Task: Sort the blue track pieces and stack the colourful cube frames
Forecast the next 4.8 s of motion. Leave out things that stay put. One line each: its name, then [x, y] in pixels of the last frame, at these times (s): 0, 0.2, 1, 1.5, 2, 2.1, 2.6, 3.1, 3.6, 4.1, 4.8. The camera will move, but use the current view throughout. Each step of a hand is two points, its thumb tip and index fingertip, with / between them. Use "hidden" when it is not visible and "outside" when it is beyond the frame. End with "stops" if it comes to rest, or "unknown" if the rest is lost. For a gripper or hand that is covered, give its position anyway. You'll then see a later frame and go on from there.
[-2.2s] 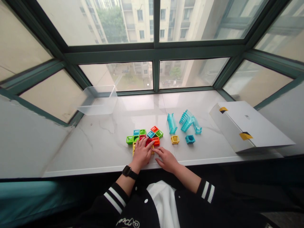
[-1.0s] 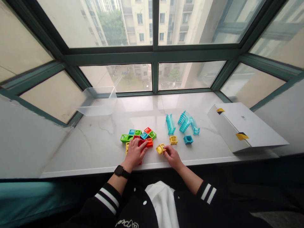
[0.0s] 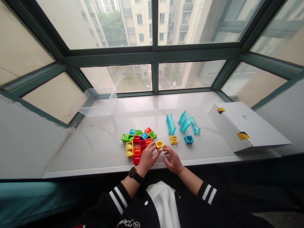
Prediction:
yellow cube frame: [160, 146] [161, 148] [162, 148] [162, 150] [166, 149] [168, 148] [182, 141] [177, 138] [175, 138] stops
left hand: [160, 150]/[161, 147] [159, 151]/[161, 149] [160, 151]/[159, 145] [157, 146]/[160, 147] [162, 146]/[162, 150] [164, 144]/[164, 149] [170, 143]/[167, 137] [172, 143]/[171, 136] stops
right hand: [164, 158]/[163, 151] [166, 154]/[166, 147] [167, 149]/[168, 150] [164, 155]/[164, 143] [165, 155]/[165, 143] [167, 154]/[168, 142] [177, 146]/[182, 137] [174, 141]/[178, 133] stops

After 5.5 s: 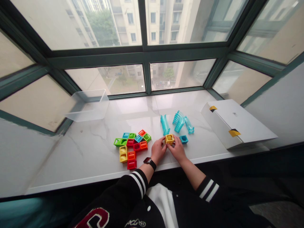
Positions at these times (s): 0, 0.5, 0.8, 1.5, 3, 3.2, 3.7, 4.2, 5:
red cube frame: [132, 165] [132, 165] [132, 165] [144, 161] [153, 154] [153, 154] [152, 154] [155, 155] [189, 151]
left hand: [166, 145]/[166, 137] [158, 148]/[158, 141] [136, 148]/[134, 141] [140, 148]/[136, 145] [152, 158]/[151, 151] [152, 158]/[150, 150] [149, 155]/[150, 150] [149, 155]/[150, 154] [148, 155]/[150, 154]
right hand: [168, 143]/[171, 134] [175, 144]/[175, 136] [155, 155]/[151, 155] [145, 168]/[147, 163] [154, 155]/[153, 152] [153, 155]/[152, 153] [154, 152]/[151, 152] [150, 161]/[152, 148] [184, 153]/[188, 146]

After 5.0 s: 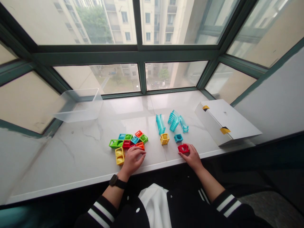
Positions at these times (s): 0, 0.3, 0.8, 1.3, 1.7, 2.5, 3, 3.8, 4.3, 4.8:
orange cube frame: [141, 146] [141, 146] [141, 146] [141, 146] [141, 146] [141, 146] [141, 146] [142, 148] [144, 149] [147, 148]
left hand: [144, 154]/[146, 154] [144, 154]/[146, 154] [144, 154]/[146, 154] [144, 154]/[146, 154] [144, 154]/[146, 154] [144, 154]/[145, 154] [134, 150]/[137, 149] [139, 147]/[141, 140] stops
right hand: [179, 151]/[183, 144] [179, 151]/[183, 145] [179, 152]/[183, 144] [179, 153]/[183, 144] [180, 153]/[183, 144] [180, 153]/[184, 144] [186, 150]/[189, 141] [145, 151]/[141, 149] [148, 152]/[146, 151] [150, 151]/[150, 150]

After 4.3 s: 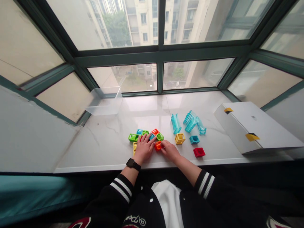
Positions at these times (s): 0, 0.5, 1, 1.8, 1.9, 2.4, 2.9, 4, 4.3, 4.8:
orange cube frame: [158, 146] [162, 145] [164, 146] [164, 149] [165, 148] [175, 145] [183, 141] [210, 145] stops
left hand: [154, 143]/[157, 137] [154, 143]/[156, 137] [156, 148]/[158, 143] [163, 153]/[161, 144] [163, 151]/[161, 144] [171, 151]/[169, 143] [167, 150]/[169, 144] [149, 141]/[147, 135] stops
right hand: [162, 149]/[161, 148] [165, 148]/[165, 147] [166, 149]/[165, 149] [168, 150]/[167, 146] [167, 153]/[168, 143] [177, 149]/[178, 139] [181, 147]/[186, 134] [207, 147]/[212, 141] [207, 148]/[211, 141] [213, 140]/[215, 133]

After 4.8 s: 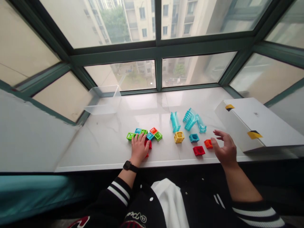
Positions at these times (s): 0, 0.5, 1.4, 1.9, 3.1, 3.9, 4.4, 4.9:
green cube frame: [158, 136] [159, 139] [161, 150] [162, 150] [164, 147] [164, 146] [170, 150] [181, 154]
orange cube frame: [153, 131] [155, 134] [157, 145] [158, 145] hidden [158, 144] stops
cluster of colourful cube frames: [142, 136] [141, 137] [143, 144] [142, 142] [142, 144] stops
left hand: [149, 141]/[147, 135] [147, 143]/[150, 138] [152, 145]/[154, 140] [156, 146]/[159, 145] [159, 147]/[161, 142] [160, 148]/[160, 141] [169, 155]/[166, 146] [180, 160]/[179, 150]
right hand: [213, 139]/[215, 131] [162, 150]/[159, 140] [163, 156]/[162, 153] [164, 155]/[165, 153] [168, 148]/[165, 142] [167, 150]/[168, 139] [172, 155]/[171, 144] [184, 158]/[179, 149]

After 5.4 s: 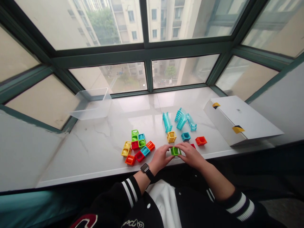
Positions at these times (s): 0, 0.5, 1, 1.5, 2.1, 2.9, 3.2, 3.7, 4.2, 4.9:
orange cube frame: [151, 146] [151, 146] [151, 146] [151, 146] [152, 148] [155, 146] [156, 148] [157, 150] stops
left hand: [175, 157]/[174, 148] [174, 158]/[172, 150] [173, 157]/[172, 150] [154, 147]/[156, 143] [147, 147]/[147, 139] [148, 149]/[149, 141] [148, 148]/[149, 143] [154, 152]/[155, 144] stops
right hand: [179, 154]/[173, 148] [179, 155]/[175, 148] [179, 155]/[175, 148] [176, 152]/[173, 145] [156, 150]/[149, 143] [159, 149]/[156, 143] [159, 152]/[157, 144] [160, 155]/[159, 145] [161, 155]/[160, 145] [162, 154]/[161, 145]

